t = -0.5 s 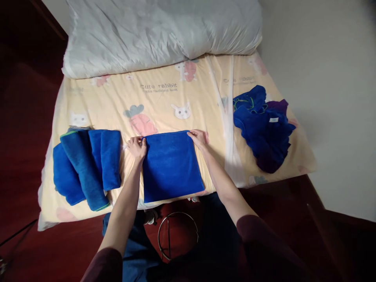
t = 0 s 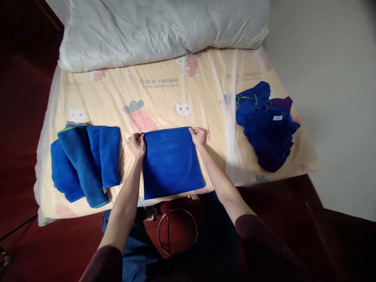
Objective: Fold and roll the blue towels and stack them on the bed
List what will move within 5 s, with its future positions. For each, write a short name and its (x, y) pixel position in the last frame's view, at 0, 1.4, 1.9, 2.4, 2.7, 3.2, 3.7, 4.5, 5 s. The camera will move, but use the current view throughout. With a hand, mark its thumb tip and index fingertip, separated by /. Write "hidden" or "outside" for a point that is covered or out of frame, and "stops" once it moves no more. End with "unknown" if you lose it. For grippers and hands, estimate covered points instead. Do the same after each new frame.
left hand: (143, 134)/(141, 135) (143, 136)/(142, 132) (167, 147)/(165, 136) (158, 144)/(151, 134) (167, 162)/(164, 149) (165, 169)/(163, 156) (156, 169)/(150, 156) (159, 188)/(157, 174) (140, 209)/(138, 195)
right hand: (190, 127)/(190, 131) (192, 128)/(191, 125) (168, 144)/(166, 135) (175, 139)/(178, 129) (168, 161)/(164, 149) (169, 166)/(169, 154) (187, 161)/(189, 150) (181, 179)/(181, 166) (213, 188)/(210, 177)

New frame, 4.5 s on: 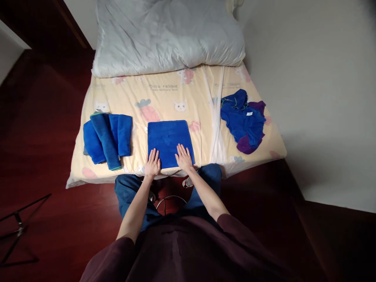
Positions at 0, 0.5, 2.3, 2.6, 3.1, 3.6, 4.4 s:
left hand: (159, 160)/(158, 151) (144, 176)/(143, 166) (155, 163)/(154, 160) (152, 170)/(153, 164) (149, 176)/(153, 166) (149, 173)/(154, 169) (149, 166)/(150, 169)
right hand: (176, 155)/(177, 146) (200, 162)/(199, 156) (189, 161)/(187, 156) (191, 166)/(188, 160) (194, 167)/(187, 162) (194, 167)/(187, 161) unknown

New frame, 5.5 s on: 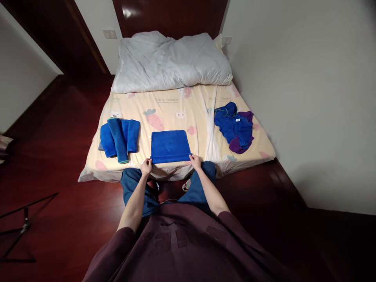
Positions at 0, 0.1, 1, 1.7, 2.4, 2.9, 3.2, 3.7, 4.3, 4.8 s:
left hand: (151, 159)/(152, 161) (151, 159)/(152, 161) (157, 167)/(158, 160) (156, 166)/(158, 156) (152, 166)/(158, 161) (149, 169)/(157, 163) (150, 168)/(157, 163) (149, 168)/(156, 162) (152, 160)/(152, 159) (152, 160)/(152, 158)
right hand: (189, 154)/(191, 160) (189, 154)/(191, 160) (189, 162)/(187, 155) (185, 161)/(181, 155) (189, 163)/(182, 159) (191, 166)/(182, 161) (190, 166)/(182, 161) (190, 164)/(184, 160) (188, 155)/(188, 156) (188, 154)/(188, 155)

